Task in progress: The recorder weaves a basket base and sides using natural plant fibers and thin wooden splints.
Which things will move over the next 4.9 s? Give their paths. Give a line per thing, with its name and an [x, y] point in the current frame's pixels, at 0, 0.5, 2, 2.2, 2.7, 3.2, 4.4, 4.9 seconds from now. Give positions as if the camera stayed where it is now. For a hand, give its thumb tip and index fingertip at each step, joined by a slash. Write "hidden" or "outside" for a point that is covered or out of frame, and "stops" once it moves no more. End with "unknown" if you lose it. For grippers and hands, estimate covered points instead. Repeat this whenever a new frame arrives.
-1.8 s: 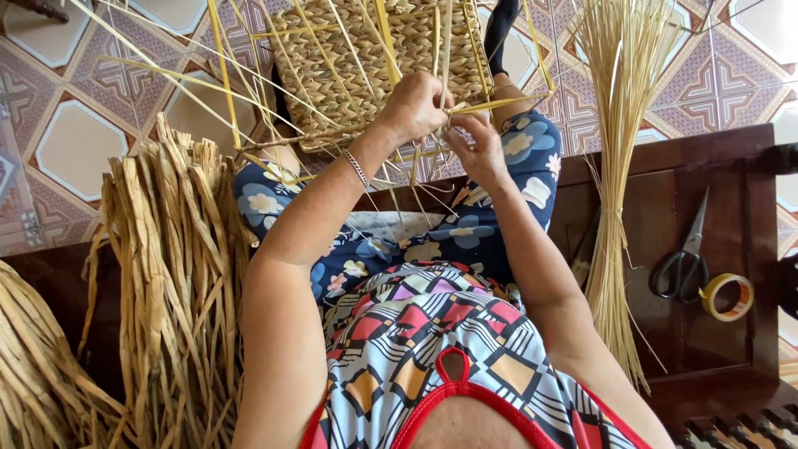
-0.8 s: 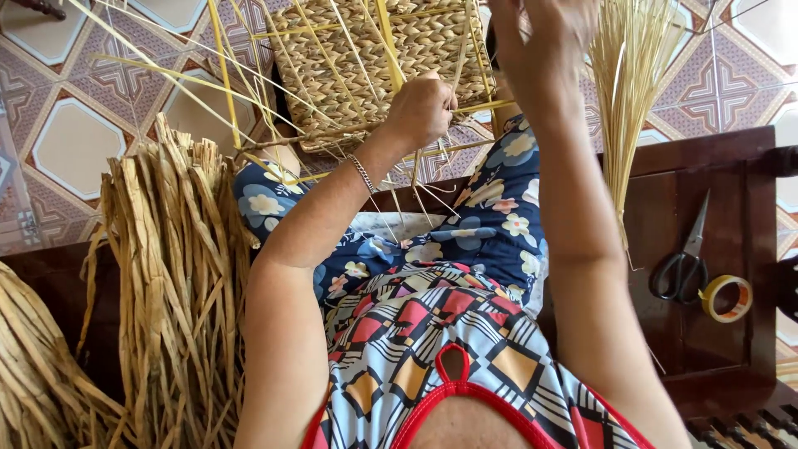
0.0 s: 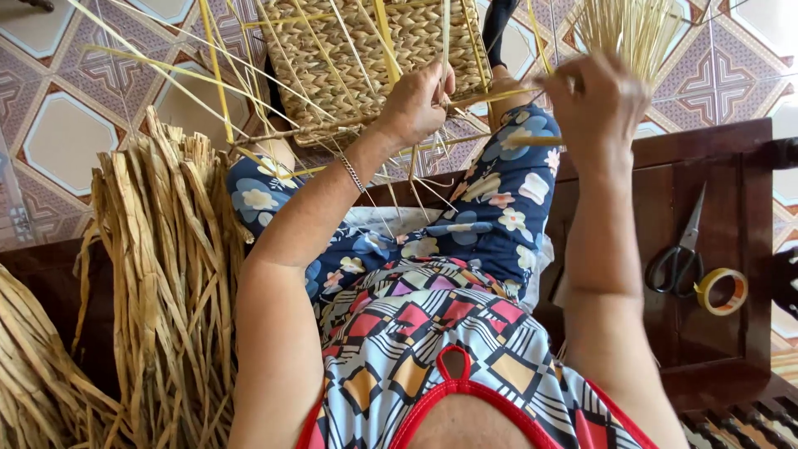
tied bundle of thin splints: [623, 44] [623, 44] [623, 44] [623, 44] [623, 44] [625, 146] [667, 141] [652, 126]
flat dried plant fiber strand: [511, 95] [458, 49] [455, 59] [479, 103] [479, 136] [473, 141] stops
left hand: [439, 106]/[447, 90] [442, 113]/[449, 99] [456, 104]/[458, 97] [449, 104]/[453, 112] [459, 101]/[473, 91] [454, 106]/[469, 98] outside unknown
right hand: [538, 79]/[557, 79] [489, 18]/[503, 16] [461, 27]/outside [493, 79]/[505, 78] [492, 144]/[497, 138] [604, 136]/[626, 146] [656, 135]/[665, 145] [640, 113]/[669, 108]

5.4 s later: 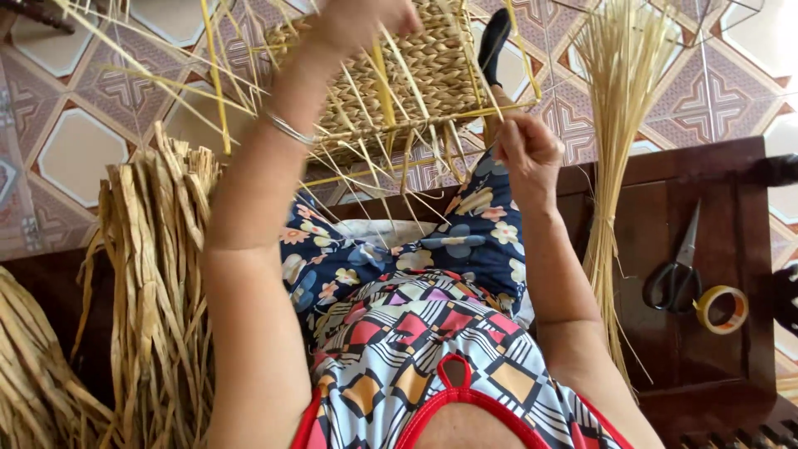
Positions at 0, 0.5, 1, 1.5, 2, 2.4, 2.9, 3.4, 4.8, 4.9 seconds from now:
flat dried plant fiber strand: [454, 150] [454, 150] [471, 141] [451, 82] [484, 45] [432, 53] [397, 81] [464, 139] [463, 144] [476, 152]
thin pale splint: [484, 81] [401, 77] [443, 91] [391, 49] [401, 57] stops
right hand: [507, 123]/[498, 122] [473, 134]/[474, 124] [477, 145]/[477, 143] [463, 58]/[480, 29] [448, 149]/[451, 140] [446, 149]/[456, 140] [449, 137]/[445, 137] [478, 147]/[479, 148] [473, 177]/[479, 173] [499, 161]/[501, 161]

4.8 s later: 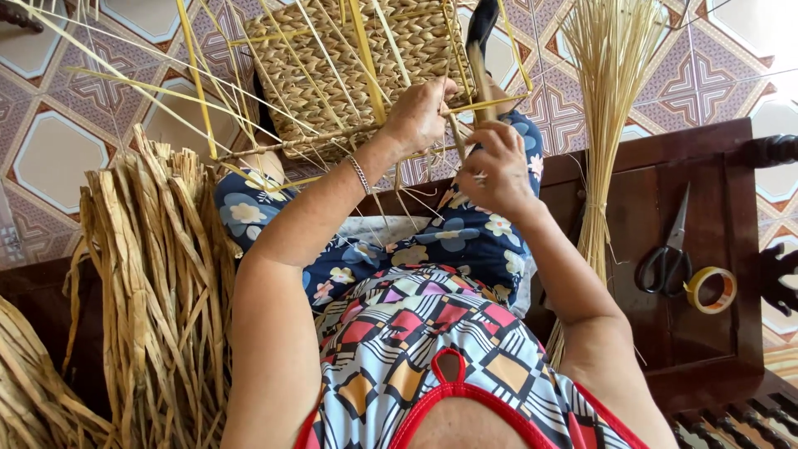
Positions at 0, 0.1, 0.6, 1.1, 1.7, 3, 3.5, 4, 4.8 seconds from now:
tied bundle of thin splints: [601, 156] [601, 156] [601, 156] [601, 156] [595, 155] [637, 150] [629, 138] [624, 156] [624, 156]
flat dried plant fiber strand: [459, 137] [472, 144] [503, 47] [479, 138] [484, 161] [484, 161] [484, 161] [484, 161] [490, 135]
thin pale splint: hidden hidden hidden hidden hidden [561, 130] [526, 72] [490, 12] [461, 86]
left hand: [442, 116]/[453, 92] [445, 115]/[453, 88] [448, 117]/[461, 104] [448, 117]/[451, 105] [442, 108]/[446, 105] outside unknown
right hand: [469, 170]/[475, 166] [496, 153]/[498, 152] [473, 34]/[492, 24] [483, 153]/[496, 150] [572, 143]/[618, 136] [615, 155]/[628, 159] [607, 128]/[627, 114] [524, 122]/[512, 119] [505, 154]/[501, 157]

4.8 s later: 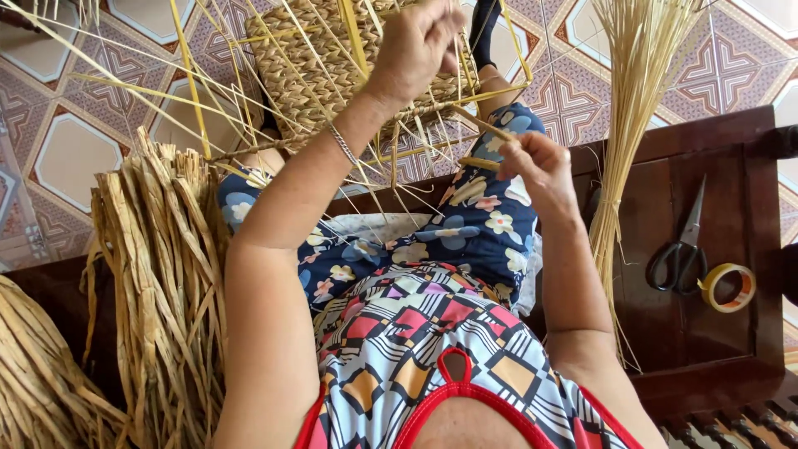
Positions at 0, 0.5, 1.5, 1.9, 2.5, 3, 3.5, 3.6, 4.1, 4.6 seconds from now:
flat dried plant fiber strand: [489, 130] [507, 95] outside [498, 31] [432, 142] [348, 115] [471, 120] [480, 124] [577, 6] [478, 125]
thin pale splint: [459, 81] [448, 77] [435, 37] [446, 27] [450, 21] [447, 42] [435, 26] [439, 27] hidden hidden
left hand: [456, 12]/[461, 22] [458, 27]/[461, 25] [452, 97]/[455, 90] [450, 96]/[453, 104] [457, 93]/[457, 93] [449, 107]/[459, 87] [453, 94]/[455, 85] [454, 95]/[460, 80] [460, 108]/[462, 93] [459, 115]/[467, 107]
right hand: [506, 149]/[502, 152] [522, 98]/[532, 103] [464, 26]/[478, 15] [456, 137]/[458, 125] [460, 125]/[460, 121] [460, 125]/[466, 122] [488, 116]/[484, 120] [490, 117]/[489, 121] [471, 68]/[499, 49] [476, 148]/[489, 131]

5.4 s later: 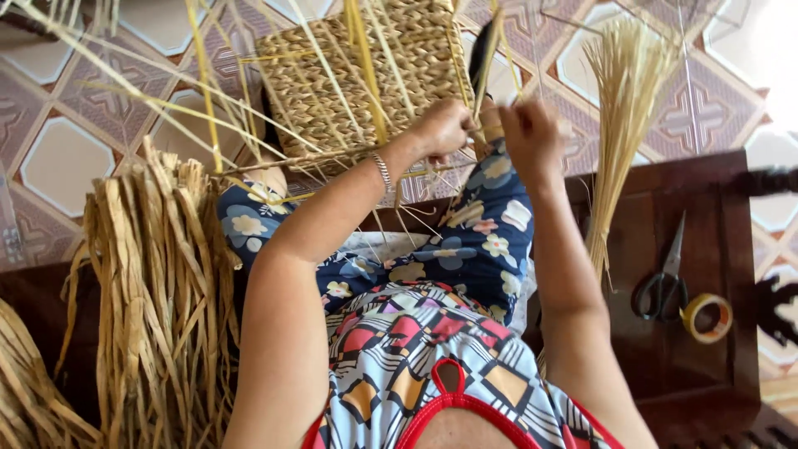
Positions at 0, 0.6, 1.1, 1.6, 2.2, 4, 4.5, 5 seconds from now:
tied bundle of thin splints: [612, 168] [612, 168] [625, 184] [644, 206] [636, 209] [628, 193] stops
flat dried plant fiber strand: [486, 69] [537, 159] [544, 207] [544, 207] [544, 207] [544, 207] [544, 207] [496, 165]
thin pale splint: hidden hidden hidden hidden [569, 123] hidden [516, 121] [483, 97]
left hand: [462, 137]/[475, 139] [473, 106]/[471, 98] [479, 124]/[488, 127] [543, 139]/[547, 142] [585, 149]/[577, 157] unknown
right hand: [502, 109]/[511, 109] [539, 161]/[550, 166] [601, 187]/[630, 190] [619, 205]/[617, 209] [608, 218]/[610, 218] [543, 160]/[536, 158] [516, 144]/[512, 136] [497, 178]/[505, 167]

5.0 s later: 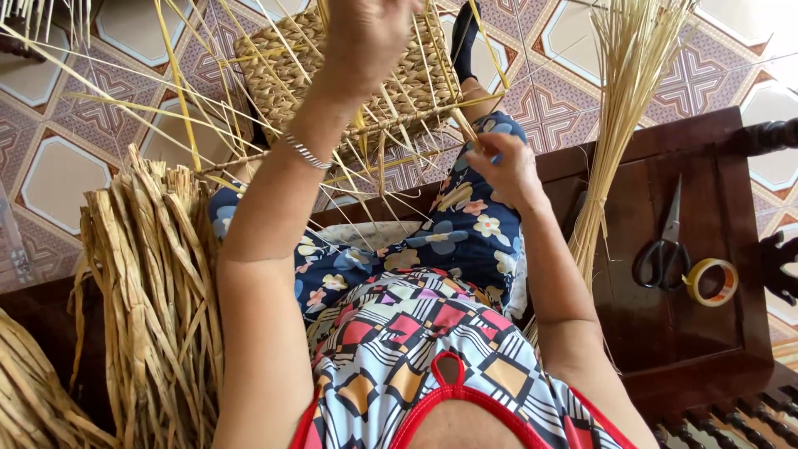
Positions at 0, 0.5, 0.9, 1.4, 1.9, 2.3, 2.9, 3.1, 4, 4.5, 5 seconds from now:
flat dried plant fiber strand: [471, 135] [470, 132] [471, 133] [494, 110] [558, 56] [478, 34] [456, 94] [460, 111] [493, 149] [559, 73] [477, 120]
thin pale splint: [444, 62] [440, 62] [439, 41] [463, 46] [440, 34] [449, 34] [435, 31] [444, 36] [442, 45] stops
left hand: outside [454, 79]/[455, 73] [456, 65]/[459, 67] [460, 78]/[459, 81] [460, 98]/[457, 89] [462, 95]/[467, 92] [453, 100]/[458, 102] [452, 118]/[461, 93] [460, 93]/[465, 102] [459, 110]/[462, 89] [469, 119]/[467, 117]
right hand: [476, 149]/[483, 137] [473, 138]/[477, 123] [457, 130]/[467, 131] [492, 115]/[497, 109] [461, 61]/[476, 55] [457, 131]/[458, 129] [457, 131]/[465, 132] [458, 126]/[458, 127] [477, 145]/[481, 139] [476, 70]/[493, 69] [479, 134]/[488, 125]

